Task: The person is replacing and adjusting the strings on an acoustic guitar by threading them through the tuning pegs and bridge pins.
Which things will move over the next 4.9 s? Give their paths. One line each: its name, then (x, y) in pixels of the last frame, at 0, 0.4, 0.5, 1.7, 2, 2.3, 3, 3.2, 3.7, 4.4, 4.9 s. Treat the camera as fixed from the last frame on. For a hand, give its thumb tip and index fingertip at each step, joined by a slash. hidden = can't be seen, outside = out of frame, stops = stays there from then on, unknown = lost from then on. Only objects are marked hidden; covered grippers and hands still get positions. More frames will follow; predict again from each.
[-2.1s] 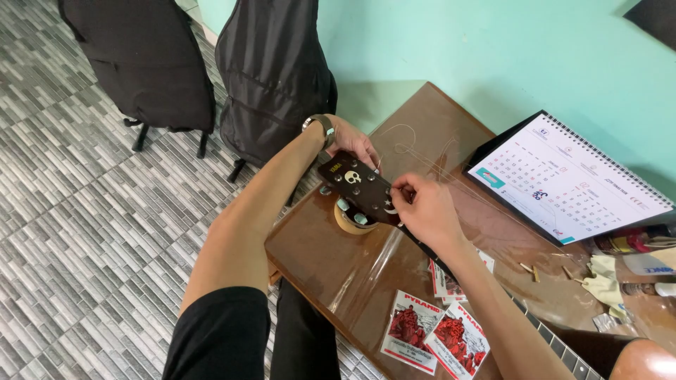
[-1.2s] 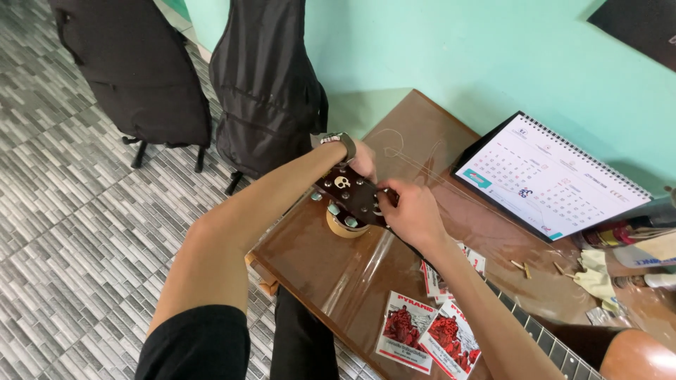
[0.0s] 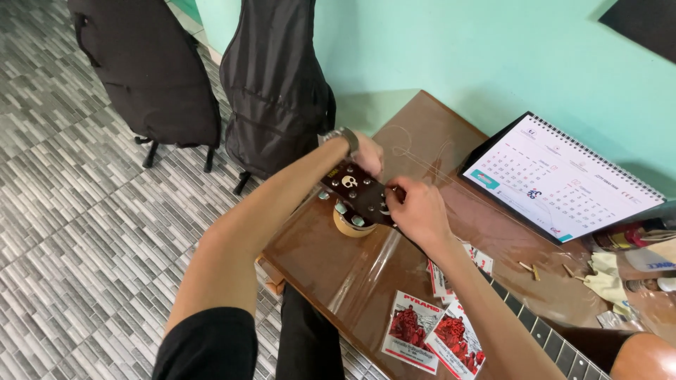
thin metal guitar string: (391, 186) (392, 186) (391, 187) (378, 142) (375, 154) (376, 148) (461, 253) (484, 289) (424, 214) (383, 182) (394, 195)
left hand: (382, 183)/(381, 180) (379, 186)/(374, 180) (382, 174)/(384, 174) (371, 140)/(372, 132) (367, 155)/(369, 148) (361, 125)/(363, 121) (368, 189)/(365, 174) (379, 178)/(373, 179) (375, 184)/(379, 177) (379, 180)/(378, 173) (374, 180)/(365, 176)
right hand: (390, 190)/(387, 187) (393, 190)/(387, 187) (391, 189)/(388, 186) (374, 162)/(374, 150) (373, 155)/(372, 153) (382, 153)/(377, 153) (456, 272)/(465, 257) (475, 297)/(490, 291) (421, 215)/(422, 211) (377, 184)/(383, 187) (391, 204)/(393, 203)

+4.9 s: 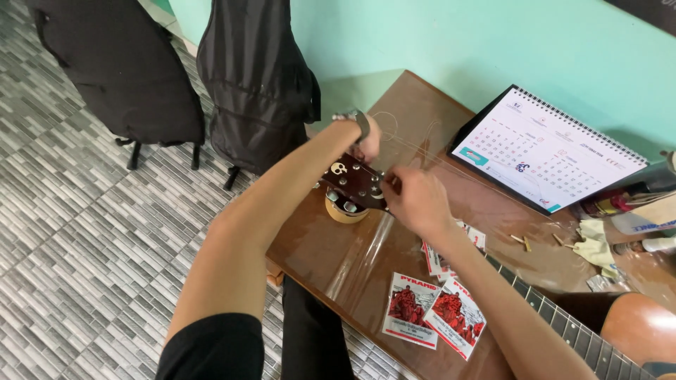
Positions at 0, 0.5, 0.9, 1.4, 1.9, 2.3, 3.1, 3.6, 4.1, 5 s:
thin metal guitar string: (386, 176) (378, 168) (376, 164) (375, 167) (371, 160) (371, 161) (373, 160) (372, 159) (371, 162) (363, 151)
left hand: (366, 163)/(356, 160) (376, 170)/(374, 165) (371, 170)/(375, 165) (369, 166)/(366, 160) (364, 160)/(375, 158) (362, 161)/(366, 159) (366, 156)/(374, 157) (373, 161)/(369, 160) (378, 165)/(370, 163) (369, 167)/(373, 146)
right hand: (384, 186)/(386, 185) (380, 170)/(380, 168) (372, 170)/(373, 166) (373, 170)/(373, 165) (369, 161)/(367, 159) (370, 164)/(367, 160) (371, 164)/(368, 160) (372, 165)/(368, 161) (368, 165)/(367, 159) (361, 156)/(357, 159)

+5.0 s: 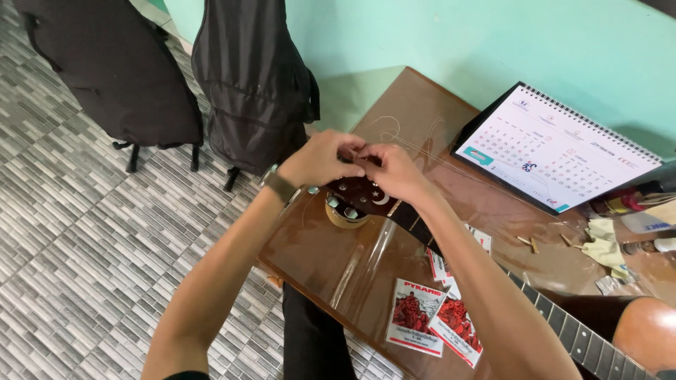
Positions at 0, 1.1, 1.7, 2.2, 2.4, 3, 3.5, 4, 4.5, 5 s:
thin metal guitar string: (359, 158) (358, 170) (358, 170) (360, 173) (362, 170) (351, 171) (338, 176) (350, 167) (358, 168) (354, 171)
left hand: (366, 176)/(369, 152) (352, 172)/(352, 168) (350, 178)/(348, 176) (346, 183)/(346, 180) (347, 181)/(348, 178) (343, 182)/(342, 179) (323, 184)/(322, 179) (345, 177)/(346, 171) stops
right hand: (357, 163)/(353, 166) (364, 170)/(356, 167) (366, 172)/(360, 167) (368, 172)/(363, 168) (369, 171)/(364, 163) (356, 175)/(352, 167) (354, 176)/(349, 175) (352, 170)/(349, 168) (368, 169)/(366, 168) (361, 169)/(358, 166)

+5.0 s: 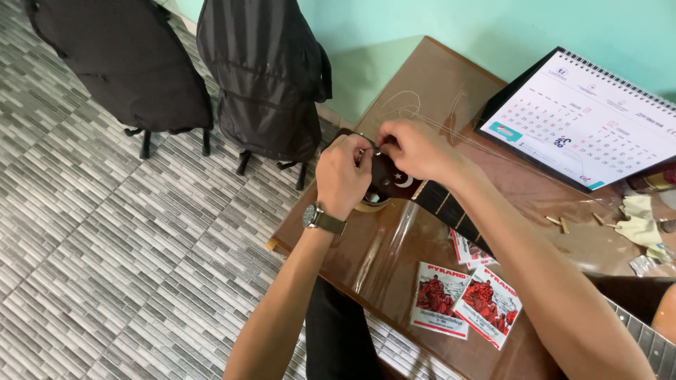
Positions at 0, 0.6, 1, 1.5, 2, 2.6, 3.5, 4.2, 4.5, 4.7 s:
thin metal guitar string: (376, 149) (380, 150) (373, 146) (368, 142) (366, 141) (361, 136) (365, 170) (358, 177) (375, 157) (382, 152)
left hand: (368, 152)/(367, 151) (374, 151)/(377, 146) (365, 152)/(367, 149) (352, 149)/(357, 145) (347, 137)/(353, 134) (351, 137)/(357, 136) (376, 159)/(376, 149) (364, 153)/(372, 154) (366, 154)/(369, 153) (370, 153)/(372, 153)
right hand: (383, 146)/(379, 144) (386, 147)/(383, 145) (380, 150)/(377, 146) (374, 157)/(375, 145) (375, 154)/(375, 149) (365, 148)/(368, 144) (341, 192)/(340, 187) (315, 230)/(315, 235) (360, 220)/(358, 219) (402, 145)/(401, 147)

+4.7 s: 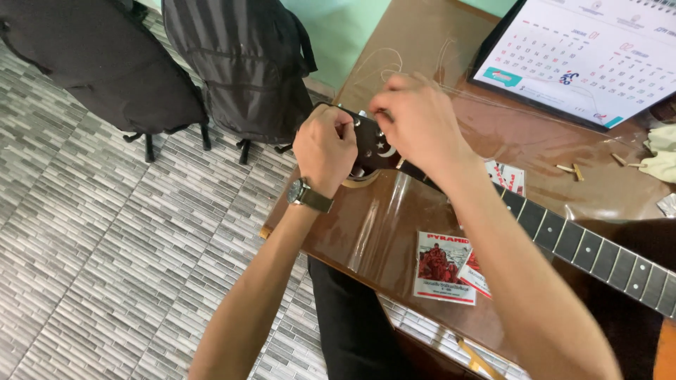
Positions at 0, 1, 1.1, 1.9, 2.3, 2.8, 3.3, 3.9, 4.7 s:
thin metal guitar string: (359, 123) (356, 122) (357, 122) (355, 121) (354, 119) (357, 121) (364, 120) (369, 111) (356, 123)
right hand: (378, 113)/(376, 115) (369, 122)/(366, 120) (369, 120)/(368, 118) (364, 123)/(366, 118) (361, 131)/(362, 121) (362, 128)/(361, 126) (371, 129)/(373, 120) (365, 124)/(367, 120) (358, 124)/(360, 124)

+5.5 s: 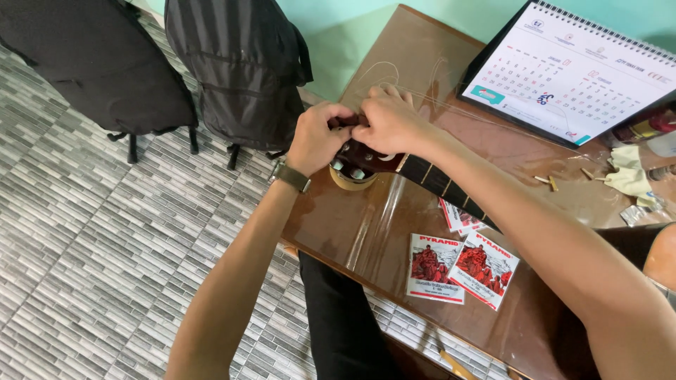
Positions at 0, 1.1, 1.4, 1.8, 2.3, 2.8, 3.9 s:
thin metal guitar string: (352, 126) (372, 115) (361, 127) stops
right hand: (358, 131)/(371, 131) (371, 124)/(374, 120) (368, 127)/(362, 125) (362, 125)/(363, 124) (355, 129)/(363, 129) (359, 125)/(373, 129) (365, 128)/(362, 127)

